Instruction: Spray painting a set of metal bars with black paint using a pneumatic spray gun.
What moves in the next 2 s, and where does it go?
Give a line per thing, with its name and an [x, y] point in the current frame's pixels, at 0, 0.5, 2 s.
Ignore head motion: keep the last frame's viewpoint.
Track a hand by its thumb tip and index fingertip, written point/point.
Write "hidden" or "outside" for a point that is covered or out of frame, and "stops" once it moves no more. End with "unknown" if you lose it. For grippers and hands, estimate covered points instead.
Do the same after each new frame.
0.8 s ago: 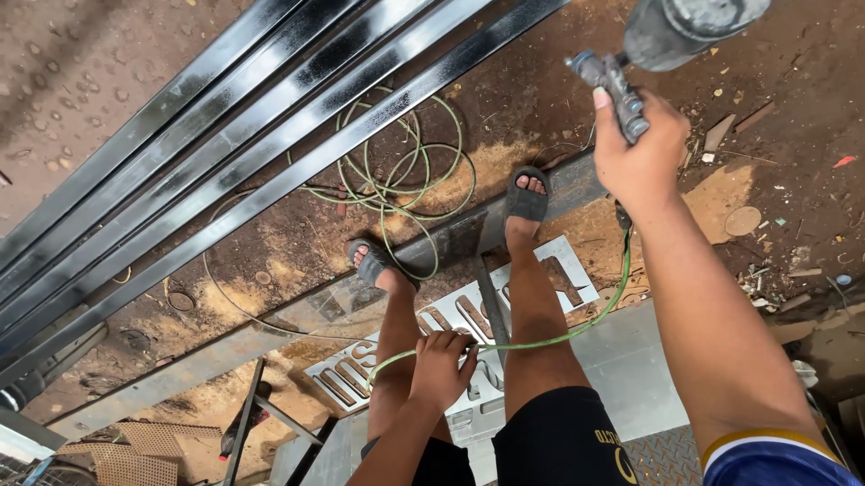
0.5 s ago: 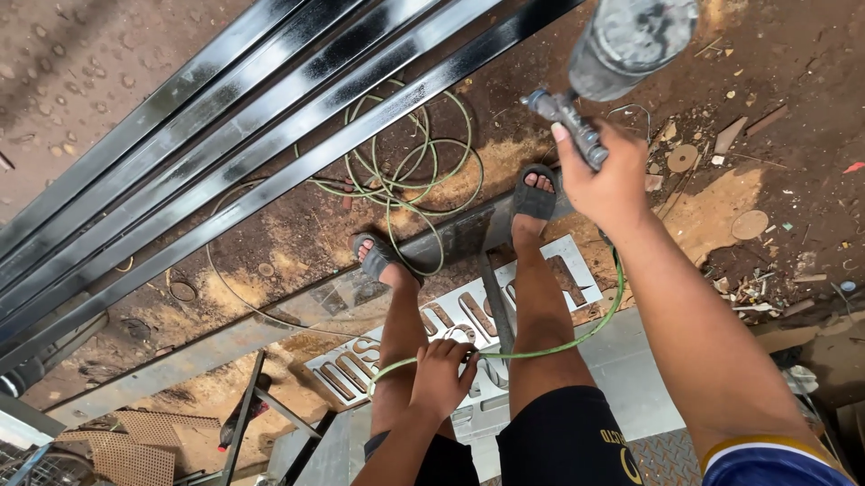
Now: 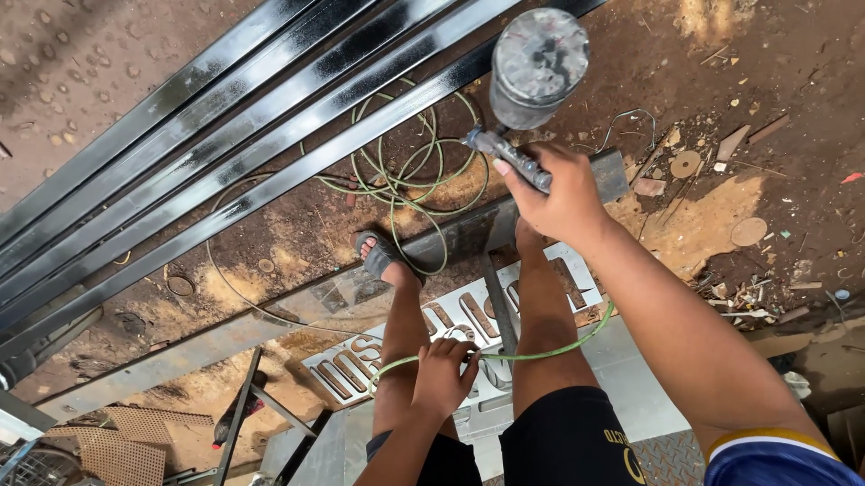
pneumatic spray gun with paint cup: [520, 124] [540, 101] outside
green air hose: [520, 356] [514, 355] [566, 360]
left hand: [477, 356]/[475, 350] [460, 348]/[460, 344] [488, 318]/[474, 342]
right hand: [501, 168]/[514, 170] [516, 146]/[527, 156] outside

